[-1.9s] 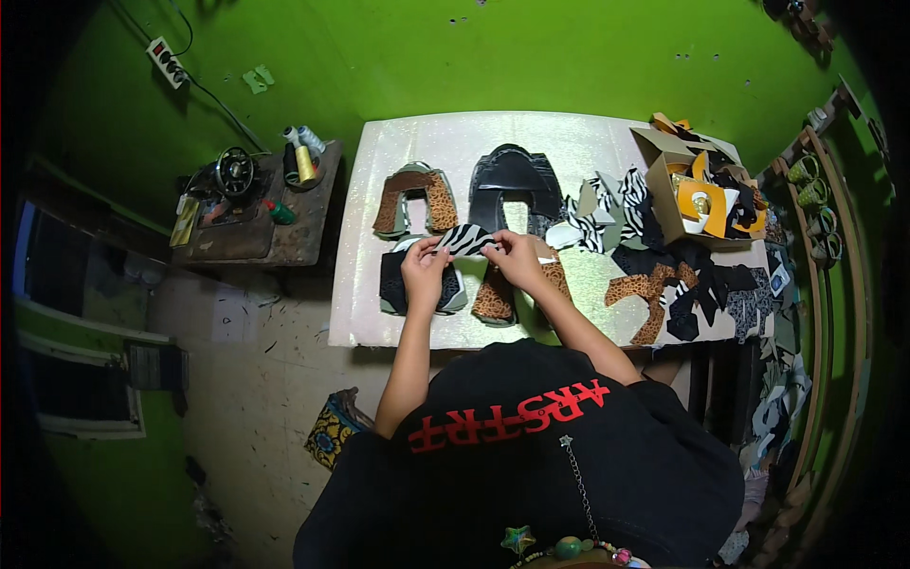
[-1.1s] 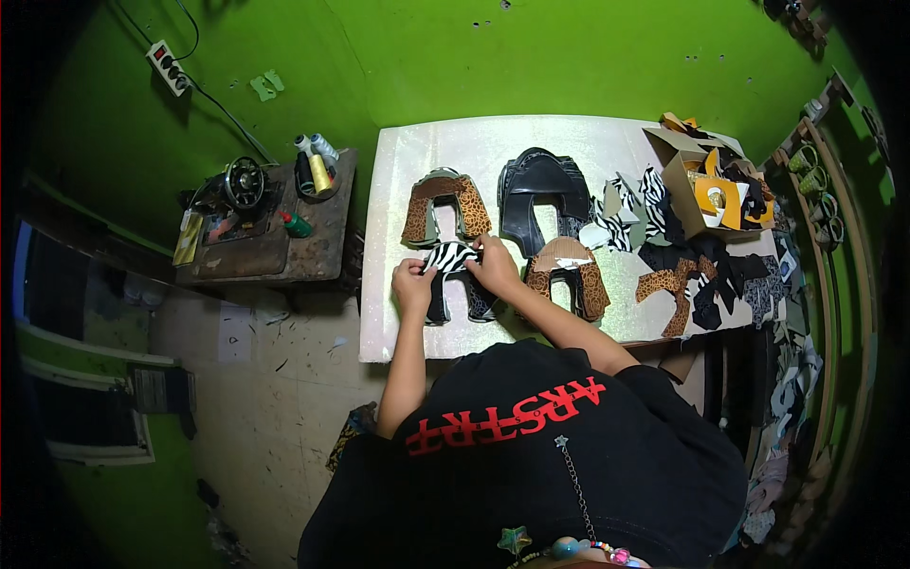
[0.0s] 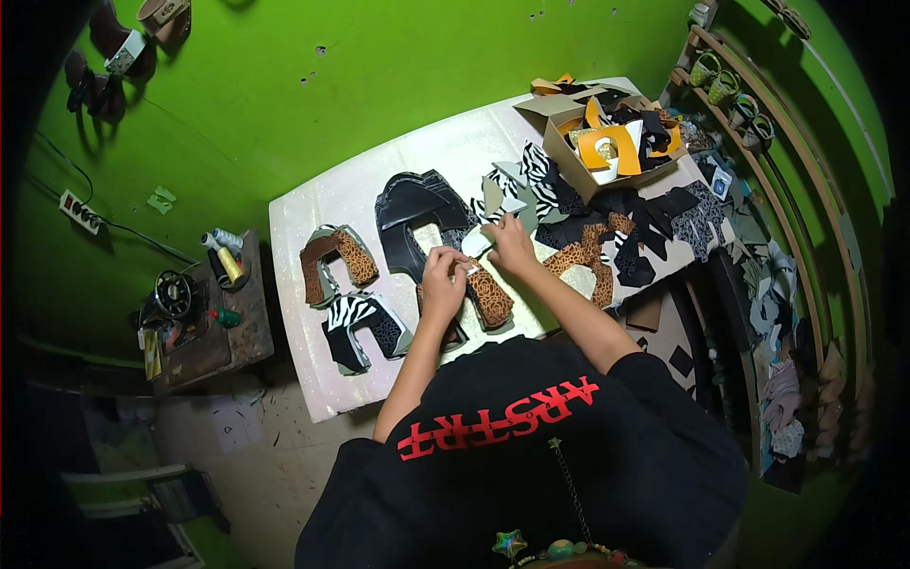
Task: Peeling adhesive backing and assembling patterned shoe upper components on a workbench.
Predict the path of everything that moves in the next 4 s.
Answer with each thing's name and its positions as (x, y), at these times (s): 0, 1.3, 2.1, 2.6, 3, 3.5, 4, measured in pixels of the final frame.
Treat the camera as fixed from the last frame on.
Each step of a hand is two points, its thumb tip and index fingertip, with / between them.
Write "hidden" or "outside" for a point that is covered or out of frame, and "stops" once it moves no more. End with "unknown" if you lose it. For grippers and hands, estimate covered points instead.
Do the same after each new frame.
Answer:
black U-shaped shoe upper: hidden hidden (583, 237) (479, 272) (378, 314) (360, 321) (357, 320)
left hand: (459, 266)/(462, 262) (569, 271)/(567, 260) (591, 234)/(584, 234) (484, 287)/(485, 275) (361, 316)/(359, 309) (352, 342)/(343, 334) (346, 336)/(333, 330)
right hand: (497, 252)/(487, 233) (620, 258)/(639, 244) (591, 232)/(593, 226) (491, 268)/(467, 240) (400, 301)/(395, 292) (382, 305)/(390, 295) (377, 305)/(389, 303)

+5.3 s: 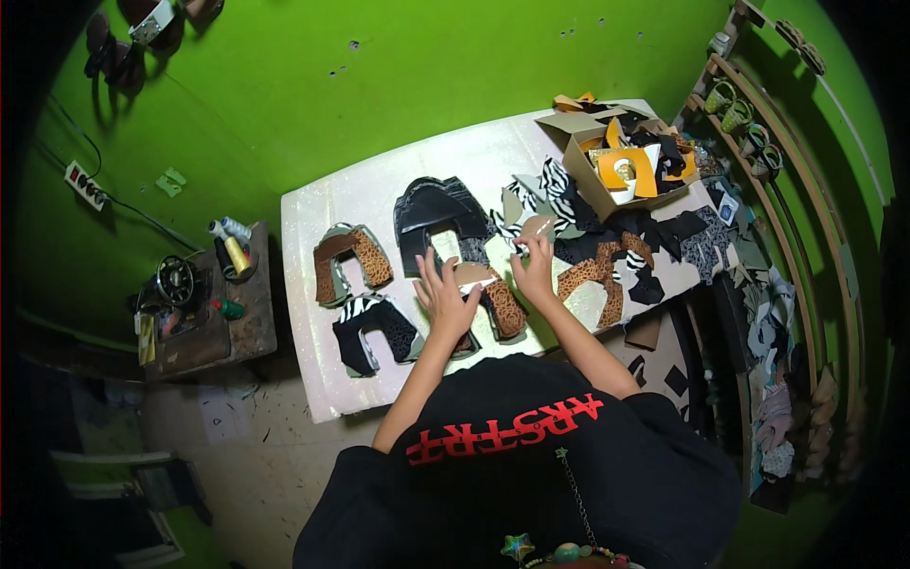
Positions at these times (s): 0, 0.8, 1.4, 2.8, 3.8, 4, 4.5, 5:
small zebra-print toe piece: (556, 179) (551, 170) (542, 166) (374, 302) (364, 307) stops
right hand: (515, 258)/(518, 244) (537, 193)/(545, 174) (547, 177)/(544, 161) (401, 298)/(407, 292) (389, 307)/(396, 296) (394, 313)/(396, 305) (490, 276)/(487, 276) (600, 278)/(609, 270)

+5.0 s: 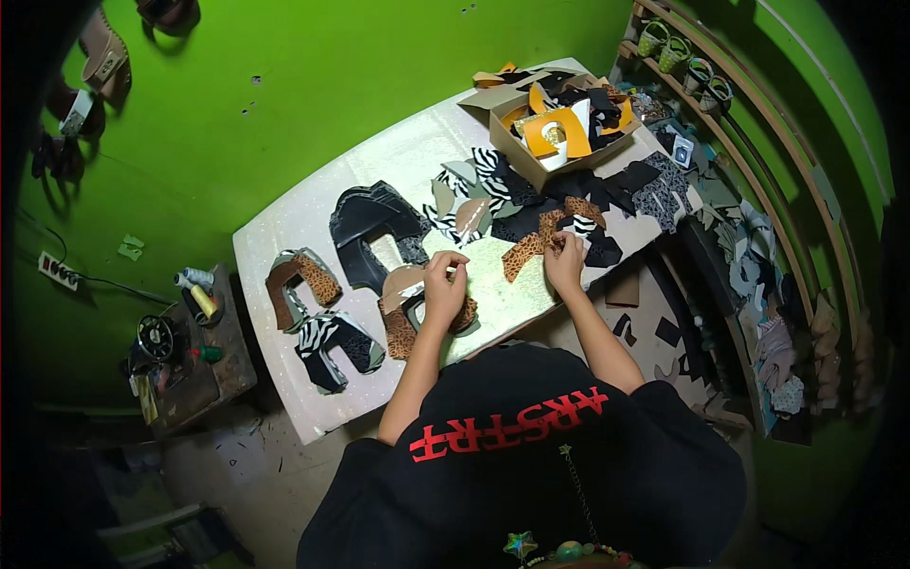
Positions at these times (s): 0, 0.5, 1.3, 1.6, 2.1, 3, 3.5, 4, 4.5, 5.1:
leopard-print U-shaped shoe upper: (539, 245) (527, 240) (487, 252) (435, 288) (408, 296) (401, 306) stops
tan toe piece with white dashes: (472, 216) (472, 216) (472, 216) (472, 216) (472, 216) (466, 218) (444, 268) (469, 245) (485, 260) (441, 283)
left hand: (461, 266)/(462, 262) (515, 269)/(512, 247) (471, 268)/(464, 263) (415, 303)/(406, 298) (382, 311)/(374, 308) (423, 303)/(417, 294) (452, 294)/(437, 276) (447, 271)/(444, 268) (471, 265)/(467, 238) (420, 294)/(417, 288)
right hand: (549, 249)/(556, 239) (542, 253)/(545, 247) (508, 253)/(508, 247) (454, 279)/(456, 270) (428, 290)/(434, 281) (473, 227)/(468, 222) (457, 265)/(451, 261) (481, 243)/(481, 235) (501, 254)/(508, 247) (450, 291)/(445, 270)

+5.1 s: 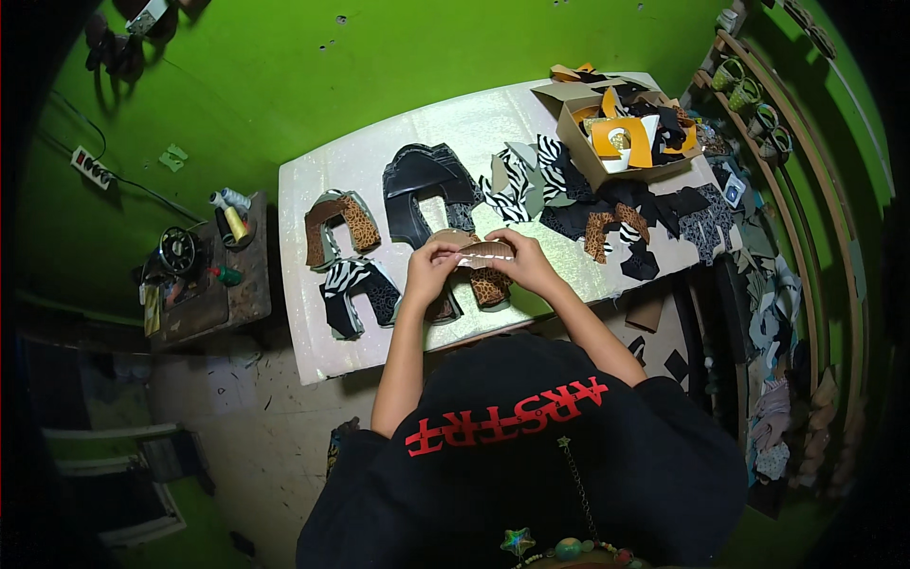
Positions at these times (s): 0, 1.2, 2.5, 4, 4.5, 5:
tan toe piece with white dashes: (485, 253) (453, 250) stops
leopard-print U-shaped shoe upper: (614, 218) (614, 218) (610, 215) (581, 207) (584, 227) (589, 233)
zebra-print U-shaped shoe upper: hidden hidden hidden (624, 176) (658, 168) (635, 169)
left hand: (460, 260)/(458, 253) (423, 262)/(413, 249) (582, 268)/(583, 255) (594, 218)/(588, 208) (587, 228)/(590, 226) (555, 233)/(529, 220)
right hand: (491, 264)/(491, 242) (500, 244)/(509, 233) (628, 215)/(636, 206) (675, 169)/(680, 160) (712, 182)/(720, 179) (686, 180)/(695, 176)

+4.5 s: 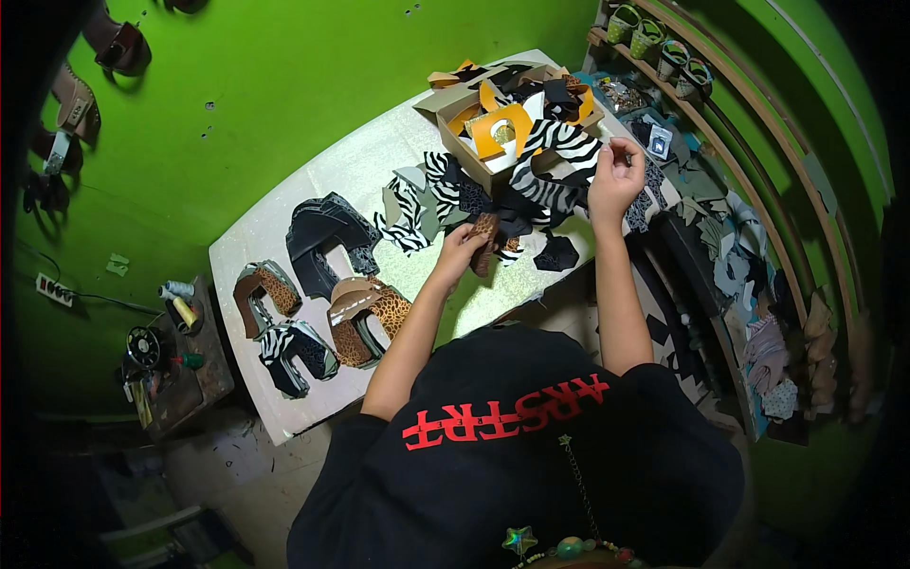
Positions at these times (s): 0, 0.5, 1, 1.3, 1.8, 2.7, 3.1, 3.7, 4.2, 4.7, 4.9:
zebra-print U-shaped shoe upper: (547, 149) (520, 159) (333, 236) (298, 327) (289, 343) (299, 338) (292, 347) stops
small zebra-print toe piece: hidden hidden hidden hidden hidden hidden hidden (411, 185) (294, 320) (284, 337) (286, 336)
left hand: (485, 237)/(489, 233) (455, 250)/(431, 242) (336, 282)/(336, 279) (286, 353)/(281, 343) (286, 379)/(272, 368) (290, 343)/(283, 337) (342, 292)/(340, 286) (331, 303)/(329, 299) (293, 327)/(284, 321) (280, 353)/(277, 353) (284, 352)/(277, 353)
right hand: (604, 148)/(612, 141) (572, 156)/(581, 148) (389, 243)/(385, 217) (327, 311)/(324, 279) (320, 353)/(308, 339) (328, 326)/(323, 312) (408, 237)/(413, 223) (416, 206)/(422, 197) (297, 322)/(293, 311) (289, 339)/(291, 325) (292, 338)/(291, 321)

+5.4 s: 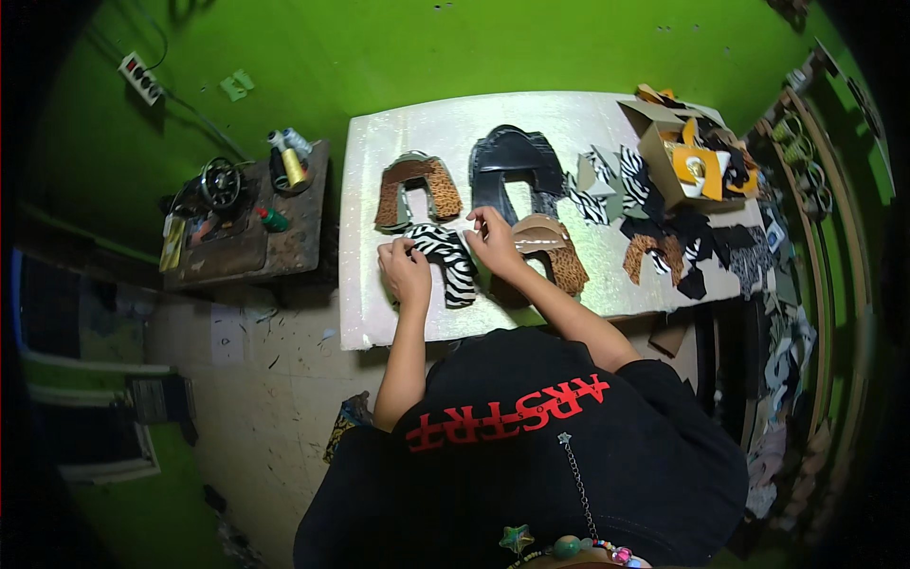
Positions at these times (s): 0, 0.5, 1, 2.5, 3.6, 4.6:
zebra-print shoe upper with green strip: hidden hidden hidden hidden (649, 197) (475, 215)
left hand: (413, 253)/(410, 246) (558, 229)/(560, 227) (626, 271)/(629, 263) (644, 271)/(648, 247) (645, 203)/(646, 199) (445, 205)/(451, 204)
right hand: (469, 234)/(472, 222) (625, 232)/(628, 227) (646, 270)/(667, 269) (686, 249)/(687, 244) (660, 253)/(661, 247) (496, 195)/(497, 193)

